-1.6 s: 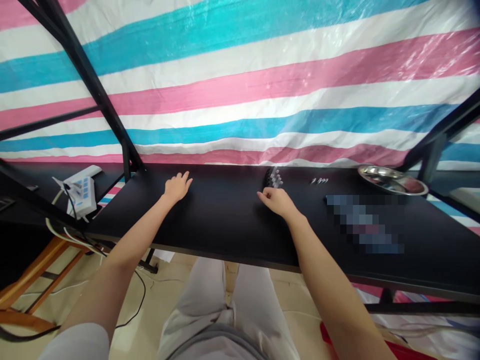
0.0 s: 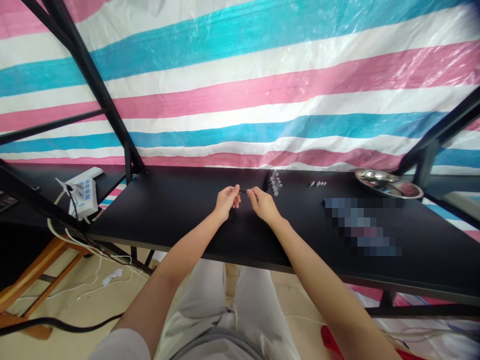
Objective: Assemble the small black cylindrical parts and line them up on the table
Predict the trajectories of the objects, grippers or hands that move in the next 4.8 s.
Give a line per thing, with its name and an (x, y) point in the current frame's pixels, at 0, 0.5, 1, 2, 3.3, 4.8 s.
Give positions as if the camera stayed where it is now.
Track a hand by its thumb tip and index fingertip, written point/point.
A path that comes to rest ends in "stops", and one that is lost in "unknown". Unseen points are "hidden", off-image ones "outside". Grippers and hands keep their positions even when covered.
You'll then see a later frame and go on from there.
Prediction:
small black cylinder with clear end: (243, 191) (240, 192) (239, 189) (261, 195) hidden hidden
left hand: (240, 184)/(238, 194) (236, 183)/(235, 192) (245, 190)/(242, 193) (265, 198)/(261, 197) (266, 195)/(268, 193) (261, 188)/(265, 179)
right hand: (248, 191)/(249, 199) (247, 194)/(245, 195) (248, 201)/(248, 201) (276, 197)/(277, 197) (274, 199)/(277, 198) (264, 198)/(262, 199)

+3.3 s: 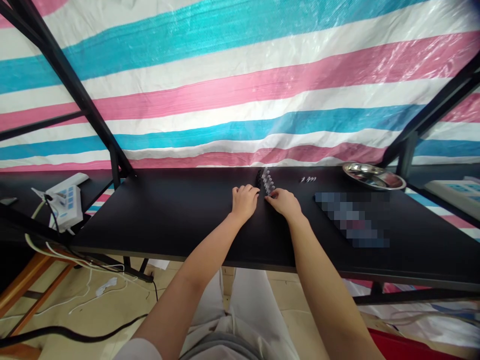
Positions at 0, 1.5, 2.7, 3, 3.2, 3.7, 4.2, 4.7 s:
small black cylinder with clear end: hidden hidden (250, 193) (250, 194) (250, 192) (189, 180) (185, 188) (185, 191)
left hand: (257, 195)/(259, 192) (252, 187)/(255, 179) (255, 193)/(254, 190) (256, 195)/(254, 195) (255, 197)/(251, 198) (194, 185)/(192, 187) (189, 192)/(186, 193) (189, 197)/(179, 192)
right hand: (266, 197)/(269, 197) (256, 198)/(254, 199) (254, 199)/(259, 202) (254, 199)/(257, 201) (252, 200)/(254, 201) (250, 195)/(250, 197) (277, 184)/(278, 184) (271, 196)/(273, 192)

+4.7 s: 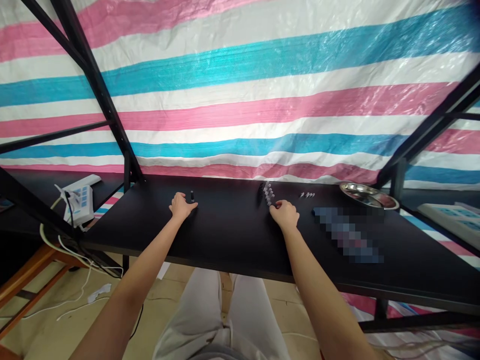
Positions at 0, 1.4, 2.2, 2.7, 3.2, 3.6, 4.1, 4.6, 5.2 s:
small black cylinder: hidden (251, 202) (236, 200) (239, 204) (237, 208) (237, 208) (237, 211) (238, 209) (230, 203)
small clear plastic part: (271, 205) (269, 202) (253, 203) (247, 206) (247, 209) hidden hidden hidden hidden
left hand: (196, 203)/(187, 197) (253, 203)/(253, 202) (233, 199)/(231, 198) (238, 203)/(236, 201) (239, 210)/(239, 208) (238, 211)/(238, 210) (239, 214)/(238, 213) (240, 213)/(239, 211) (168, 186)/(169, 186)
right hand: (273, 207)/(275, 204) (267, 203)/(270, 204) (253, 206)/(255, 208) (248, 207)/(251, 211) (248, 208)/(249, 210) (247, 210)/(247, 213) (247, 211)/(247, 213) (245, 210)/(244, 211) (229, 207)/(228, 205)

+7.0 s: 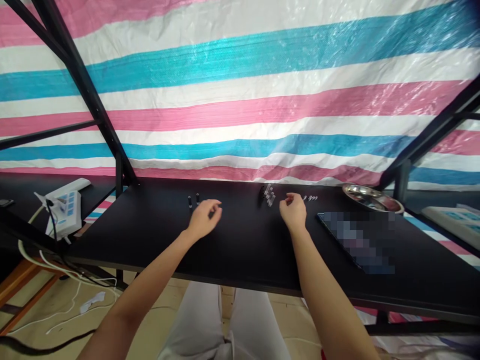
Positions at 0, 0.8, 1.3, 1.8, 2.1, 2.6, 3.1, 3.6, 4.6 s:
small black cylinder: hidden hidden (241, 203) (243, 205) (243, 205) (243, 208) (242, 212) (247, 207) (206, 196)
small clear plastic part: hidden (271, 205) (257, 209) (252, 206) (251, 207) (248, 209) hidden hidden hidden
left hand: (218, 210)/(220, 204) (260, 204)/(259, 203) (241, 204)/(241, 204) (243, 207)/(243, 205) (242, 207)/(242, 204) (246, 211)/(247, 206) (245, 213)/(245, 211) (219, 194)/(221, 193) (188, 189)/(197, 193)
right hand: (284, 201)/(285, 194) (269, 205)/(272, 205) (258, 211)/(258, 211) (253, 210)/(255, 213) (252, 211)/(253, 213) (250, 213)/(250, 214) (248, 214)/(247, 214) (244, 213)/(248, 215) (207, 202)/(208, 203)

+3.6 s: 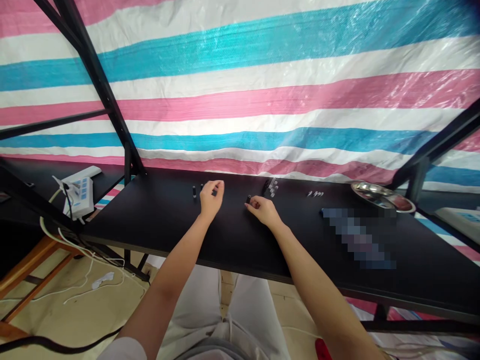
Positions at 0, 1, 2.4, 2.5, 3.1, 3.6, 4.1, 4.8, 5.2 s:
small black cylinder: (249, 198) (210, 187) stops
small black cylinder: hidden hidden hidden hidden hidden (255, 198) (244, 193) (241, 192) (241, 196)
small clear plastic part: hidden hidden hidden hidden (273, 193) (273, 193) (254, 193) (250, 195) hidden
left hand: (222, 184)/(224, 184) (192, 178)/(201, 182) (252, 212)/(252, 199) (257, 214)/(258, 196) (264, 197)/(268, 184) (256, 198)/(255, 197) (242, 195)/(242, 194) (241, 193)/(241, 191) (243, 197)/(243, 194)
right hand: (246, 204)/(250, 206) (210, 192)/(211, 194) (281, 187)/(283, 181) (283, 194)/(285, 189) (272, 195)/(275, 194) (272, 195)/(274, 194) (254, 199)/(254, 199) (251, 199)/(251, 200) (249, 199)/(250, 200)

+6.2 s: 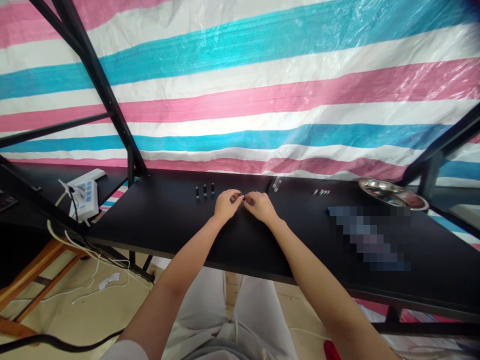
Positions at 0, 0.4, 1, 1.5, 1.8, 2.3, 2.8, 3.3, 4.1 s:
small black cylinder: (244, 198) (231, 194) (219, 186) stops
left hand: (242, 196)/(241, 194) (210, 178)/(218, 183) (207, 179)/(215, 183) (223, 183)/(229, 190) (243, 198)/(246, 198) (263, 204)/(264, 188) (270, 194)/(272, 182) (265, 193)/(263, 191) (251, 204)/(251, 203)
right hand: (244, 201)/(245, 202) (230, 200)/(232, 202) (219, 193)/(220, 194) (236, 184)/(234, 183) (290, 179)/(287, 180) (285, 189)/(284, 186) (276, 191)/(277, 189) stops

